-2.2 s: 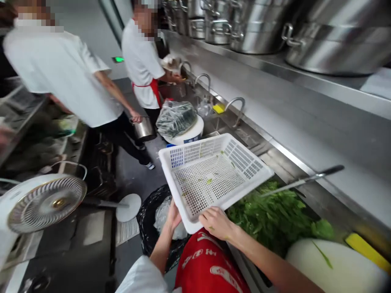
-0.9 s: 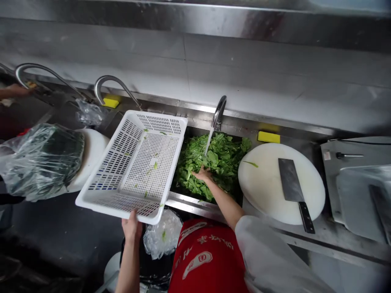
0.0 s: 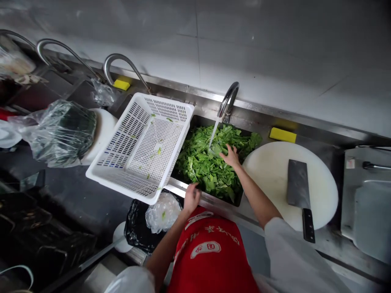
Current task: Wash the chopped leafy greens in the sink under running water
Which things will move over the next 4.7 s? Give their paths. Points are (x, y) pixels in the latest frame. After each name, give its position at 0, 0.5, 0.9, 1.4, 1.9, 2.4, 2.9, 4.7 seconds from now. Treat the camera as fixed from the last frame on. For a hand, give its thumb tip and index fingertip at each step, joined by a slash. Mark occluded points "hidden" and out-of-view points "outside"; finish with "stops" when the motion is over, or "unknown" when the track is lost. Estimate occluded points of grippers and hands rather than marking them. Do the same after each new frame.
left hand: (199, 191)/(199, 185) (210, 177)/(203, 165) (206, 175)/(203, 164) (188, 181)/(190, 179) (189, 185)/(192, 182) (195, 180)/(194, 188) (203, 163)/(203, 162) (234, 148)/(230, 148)
right hand: (220, 155)/(225, 148) (221, 157)/(218, 151) (216, 183)/(218, 186) (245, 143)/(251, 136) (222, 140)/(219, 132) (213, 142)/(212, 135) (215, 171)/(212, 165) (278, 234)/(271, 230)

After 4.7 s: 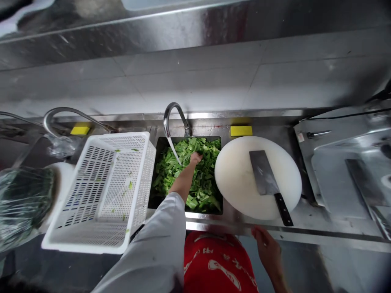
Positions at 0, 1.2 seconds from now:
left hand: (205, 156)/(201, 157) (149, 249)/(146, 256)
right hand: (256, 231)/(253, 228) (222, 218)/(221, 213)

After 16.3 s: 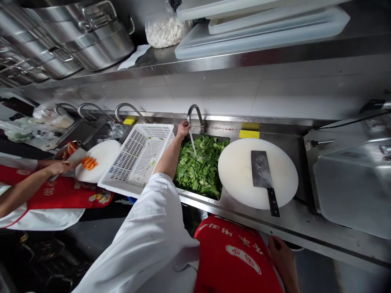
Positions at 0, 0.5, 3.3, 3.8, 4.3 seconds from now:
right hand: (269, 237)/(267, 239) (272, 245)/(269, 248) unknown

